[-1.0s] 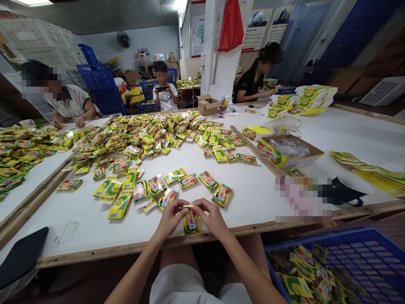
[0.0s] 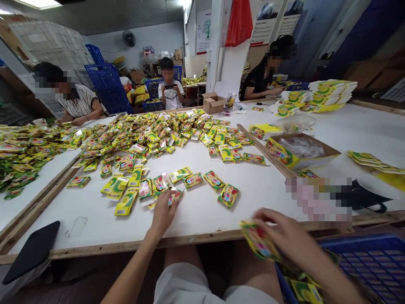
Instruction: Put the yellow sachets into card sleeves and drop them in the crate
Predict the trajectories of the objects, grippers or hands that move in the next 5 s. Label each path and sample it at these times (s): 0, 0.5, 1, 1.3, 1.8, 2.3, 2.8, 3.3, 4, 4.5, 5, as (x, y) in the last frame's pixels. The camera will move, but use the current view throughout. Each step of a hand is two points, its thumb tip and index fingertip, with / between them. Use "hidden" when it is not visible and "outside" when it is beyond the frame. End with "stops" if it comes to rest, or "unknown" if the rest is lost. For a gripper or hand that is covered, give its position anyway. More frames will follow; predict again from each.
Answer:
yellow sachet in card sleeve: (173, 198) (192, 212) (192, 219) (191, 223) (190, 221) (191, 223) (191, 222) hidden hidden hidden hidden
yellow sachet in card sleeve: (228, 196) (228, 196) (228, 196) (228, 196) (228, 196) (228, 196) (228, 196) (228, 196) (194, 221) stops
left hand: (181, 201)/(180, 194) (194, 216)/(183, 200) (190, 212)/(191, 207) (188, 210)/(189, 206) (187, 208)/(188, 206) (187, 209)/(183, 202) (186, 211)/(185, 210) (187, 213)/(188, 210) (192, 214)/(194, 208) (192, 210)/(194, 208) (192, 210)/(193, 207)
right hand: (249, 219)/(249, 219) (198, 208)/(202, 200) (196, 206)/(194, 206) (192, 208)/(190, 207) (191, 205)/(191, 208) (189, 207)/(187, 207) (187, 211)/(185, 210) (253, 201)/(251, 198) (199, 212)/(197, 208) (197, 208)/(195, 208) (195, 208)/(194, 208)

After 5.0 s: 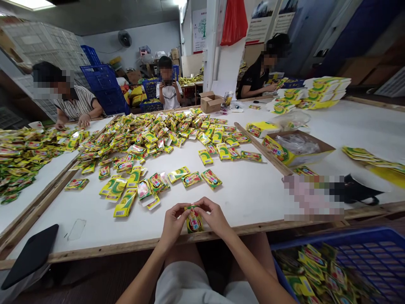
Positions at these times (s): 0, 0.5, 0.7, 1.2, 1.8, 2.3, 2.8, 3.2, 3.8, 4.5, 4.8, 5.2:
yellow sachet in card sleeve: (211, 178) (211, 178) (209, 177) (192, 207) (196, 220) (196, 220) (196, 220) (275, 232) hidden hidden hidden hidden
yellow sachet in card sleeve: (191, 178) (191, 178) (191, 178) (191, 178) (191, 178) (191, 178) (191, 178) (174, 199) (191, 216) (185, 219) stops
left hand: (191, 208)/(192, 205) (188, 211)/(188, 208) (184, 210)/(183, 206) (192, 207)/(185, 195) (193, 209)/(195, 207) (192, 208)/(194, 205) (194, 210)/(194, 208) (179, 205)/(176, 191) (191, 214)/(185, 201) (183, 206)/(184, 205) (182, 202)/(182, 202) (180, 206)/(182, 202)
right hand: (194, 206)/(192, 206) (230, 187)/(232, 183) (210, 185)/(213, 177) (196, 215)/(199, 200) (199, 207)/(196, 205) (197, 206)/(196, 206) (197, 209)/(197, 207) (262, 214)/(262, 213) (200, 209)/(198, 202) (188, 205)/(186, 207) (186, 199)/(186, 203) (189, 205)/(188, 207)

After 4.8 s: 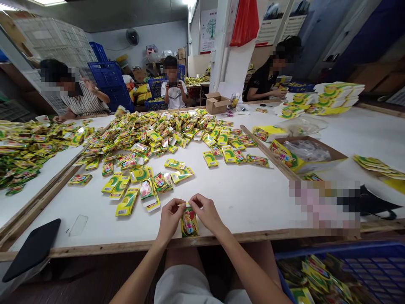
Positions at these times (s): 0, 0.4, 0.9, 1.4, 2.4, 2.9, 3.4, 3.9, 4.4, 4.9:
yellow sachet in card sleeve: (162, 182) (162, 182) (170, 182) (194, 221) (191, 225) hidden hidden hidden hidden hidden
yellow sachet in card sleeve: (147, 189) (147, 189) (147, 189) (147, 189) (147, 189) (144, 187) (188, 214) (188, 224) stops
left hand: (186, 204)/(186, 204) (184, 208)/(186, 205) (172, 195)/(177, 186) (192, 216)/(191, 204) (189, 211)/(191, 209) (141, 194)/(155, 186) (193, 217)/(186, 208) (187, 213)/(186, 210) (186, 211)/(187, 207) (186, 209)/(187, 207)
right hand: (190, 202)/(190, 206) (194, 208)/(192, 210) (241, 216)/(239, 218) (198, 214)/(200, 206) (191, 209)/(190, 210) (279, 232)/(277, 227) (194, 213)/(197, 205) (193, 207)/(191, 210) stops

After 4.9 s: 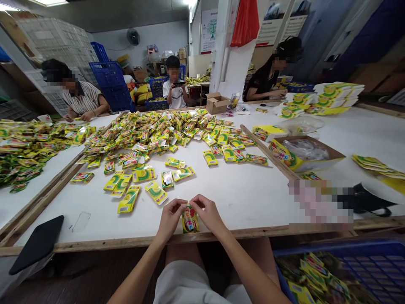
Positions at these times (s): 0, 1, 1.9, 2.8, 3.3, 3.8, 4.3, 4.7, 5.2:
yellow sachet in card sleeve: (156, 193) (183, 212) (184, 215) hidden hidden hidden hidden hidden hidden
yellow sachet in card sleeve: hidden hidden hidden hidden hidden hidden (211, 225) (210, 228) (205, 218)
yellow sachet in card sleeve: hidden hidden hidden hidden (177, 193) (188, 208) (188, 208) (183, 200) (185, 203)
yellow sachet in card sleeve: (129, 199) (129, 199) (129, 199) (129, 199) (153, 195) (159, 221) stops
bunch of yellow sleeved sachets: hidden hidden hidden hidden (167, 146) (164, 157) (196, 173) (204, 175) (204, 175)
left hand: (187, 205)/(188, 203) (182, 203)/(179, 195) (183, 202)/(184, 201) (119, 166)/(116, 161) (159, 181)/(158, 167) (157, 156)/(156, 152) (182, 180)/(183, 167) (198, 219)/(199, 201) (210, 210)/(214, 213)
right hand: (191, 203)/(190, 205) (195, 204)/(196, 199) (187, 200)/(187, 202) (226, 187)/(224, 184) (164, 143)/(165, 139) (159, 151)/(160, 144) (207, 173)/(205, 166) (220, 232)/(217, 225) (214, 208)/(207, 203)

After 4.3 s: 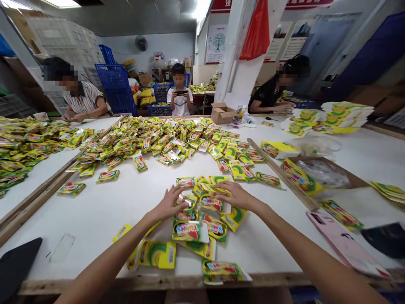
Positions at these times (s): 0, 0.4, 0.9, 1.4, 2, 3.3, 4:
yellow sachet in card sleeve: (223, 271) (222, 276) (218, 266) (234, 262) (233, 261) (234, 268) hidden
yellow sachet in card sleeve: (189, 231) (186, 224) (195, 246) (195, 246) (195, 246) (195, 246) (226, 246)
yellow sachet in card sleeve: (127, 242) (128, 251) stops
bunch of yellow sleeved sachets: (202, 195) (212, 199) stops
left hand: (187, 204)/(189, 187) (207, 263)/(210, 237) (224, 252)/(228, 256) (230, 258)/(227, 238) (230, 252)/(227, 244) (230, 254)/(230, 247) (224, 253)/(207, 224)
right hand: (216, 197)/(213, 187) (235, 282)/(231, 270) (231, 255)/(220, 241) (242, 255)/(237, 241) (236, 244)/(231, 243) (232, 250)/(227, 243) (241, 260)/(241, 245)

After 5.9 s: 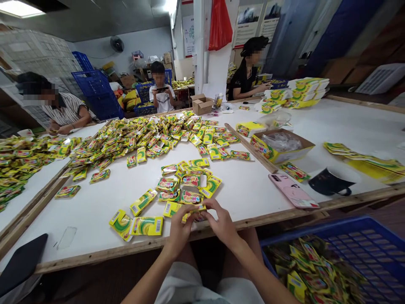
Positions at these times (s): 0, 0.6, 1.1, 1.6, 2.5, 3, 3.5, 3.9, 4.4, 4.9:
yellow sachet in card sleeve: (194, 213) (198, 238) (281, 229) hidden hidden hidden hidden hidden hidden hidden
yellow sachet in card sleeve: (173, 209) (173, 209) (179, 213) (182, 214) (182, 220) (183, 219) hidden hidden hidden hidden
yellow sachet in card sleeve: (191, 197) (191, 197) (191, 197) (191, 197) (191, 197) (191, 197) (199, 204) (192, 203) (192, 216) (191, 217)
left hand: (195, 214)/(197, 206) (191, 240)/(198, 236) (191, 222)/(194, 205) (180, 208)/(175, 196) (182, 206)/(183, 203) (182, 210)/(186, 206) (196, 207)/(205, 196) (188, 206)/(182, 192) (189, 214)/(188, 204) (189, 208)/(189, 201)
right hand: (205, 211)/(202, 204) (211, 231)/(199, 226) (280, 232)/(284, 222) (201, 212)/(200, 203) (186, 203)/(184, 205) (191, 209)/(187, 208) (235, 211)/(234, 209) (197, 207)/(201, 198) (196, 204)/(195, 196) (195, 202)/(191, 199)

